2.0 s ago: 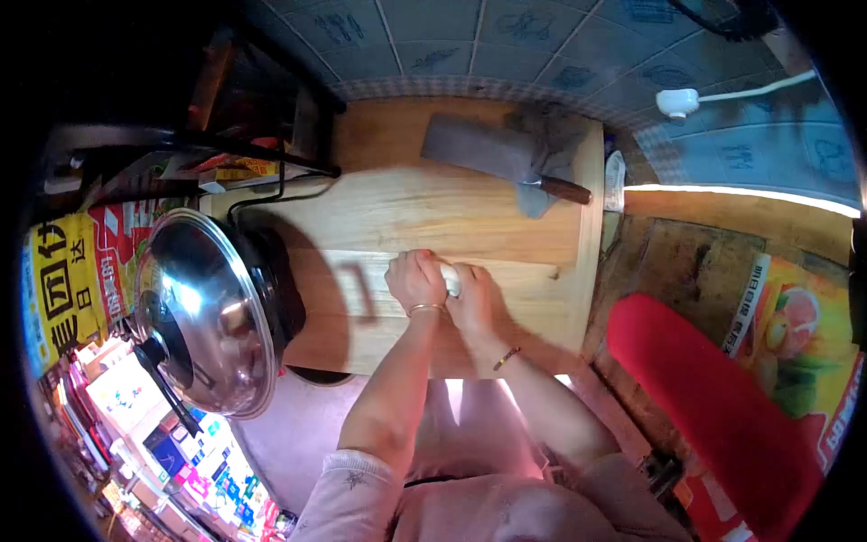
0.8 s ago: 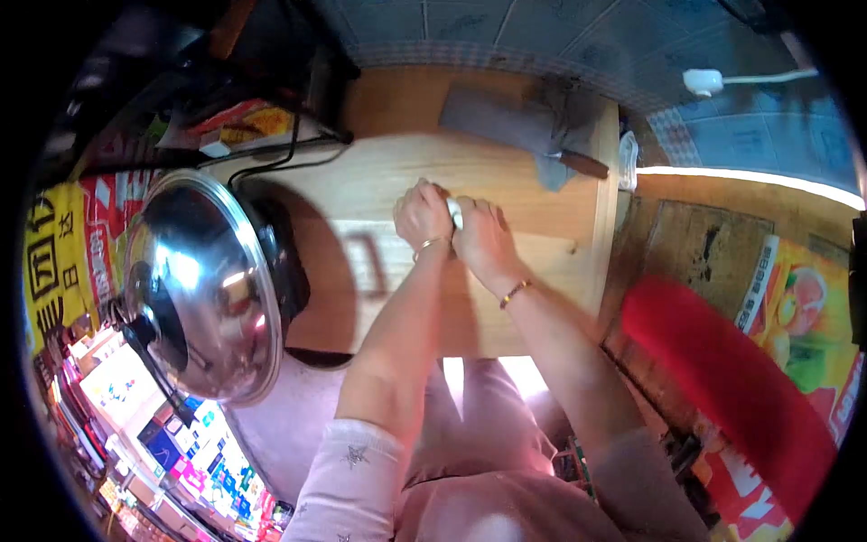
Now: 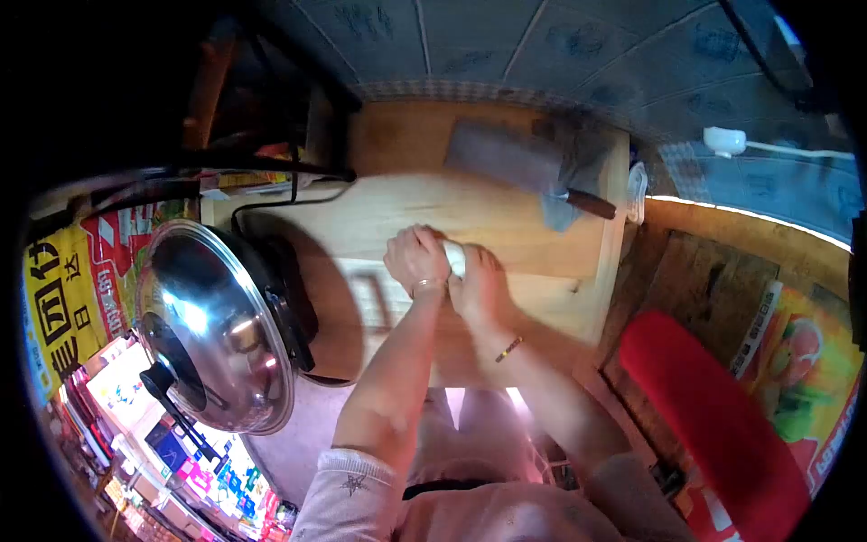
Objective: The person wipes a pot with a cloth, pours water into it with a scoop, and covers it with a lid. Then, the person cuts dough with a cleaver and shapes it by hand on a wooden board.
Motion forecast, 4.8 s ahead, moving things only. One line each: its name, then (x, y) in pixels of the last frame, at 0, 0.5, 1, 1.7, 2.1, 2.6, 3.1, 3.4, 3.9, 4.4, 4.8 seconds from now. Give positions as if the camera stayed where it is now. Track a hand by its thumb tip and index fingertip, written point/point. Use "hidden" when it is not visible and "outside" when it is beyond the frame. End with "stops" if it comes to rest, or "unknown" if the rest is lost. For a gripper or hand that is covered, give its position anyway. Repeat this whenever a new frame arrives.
white lump of dough: (451, 259) (457, 325) (475, 284) (475, 302) (470, 296) (463, 290) (456, 290) (452, 290) (417, 281) (439, 279) (434, 264)
left hand: (421, 227)/(422, 237) (429, 292)/(450, 301) (453, 253)/(454, 264) (455, 280)/(459, 286) (432, 240)/(446, 255) (435, 266)/(438, 262) (413, 269)/(425, 279) (431, 270)/(434, 269) (396, 229)/(422, 238) (412, 250)/(413, 251) (404, 221)/(416, 235)
right hand: (454, 275)/(463, 247) (462, 346)/(454, 319) (477, 293)/(483, 277) (475, 316)/(484, 290) (459, 299)/(464, 278) (468, 302)/(472, 278) (442, 322)/(434, 295) (461, 307)/(464, 280) (432, 294)/(431, 265) (451, 299)/(455, 262) (427, 274)/(440, 252)

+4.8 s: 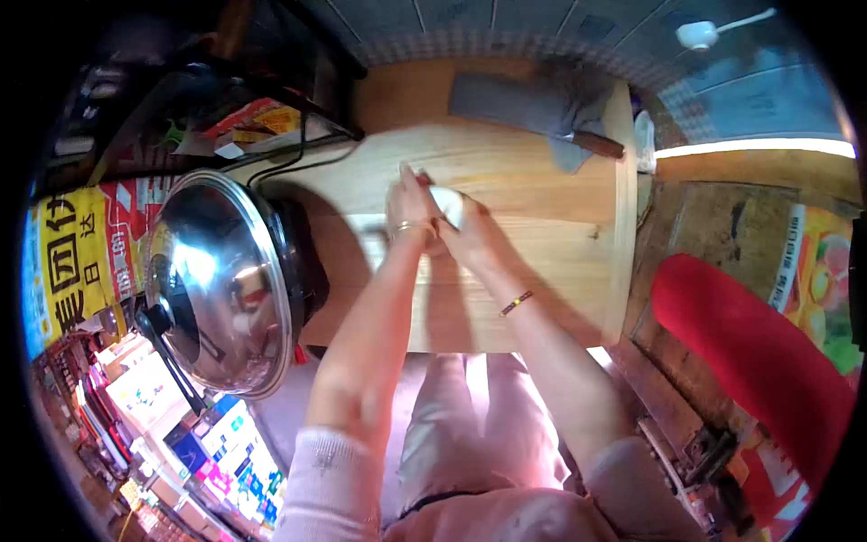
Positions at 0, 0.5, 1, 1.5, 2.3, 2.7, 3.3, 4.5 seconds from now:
white lump of dough: (444, 209) (473, 270) (485, 228) (479, 231) (470, 237) (466, 252) (460, 276) (465, 254)
left hand: (412, 168)/(426, 186) (464, 253)/(464, 241) (467, 209)/(456, 196) (464, 229)/(459, 228) (446, 211)/(440, 215) (463, 240)/(460, 238) (427, 211)/(446, 208) (454, 237)/(447, 213)
right hand: (436, 214)/(448, 194) (491, 285)/(480, 256) (486, 241)/(497, 212) (471, 267)/(465, 236) (476, 240)/(486, 212) (466, 292)/(467, 249) (466, 245)/(466, 224) (456, 260)/(439, 232)

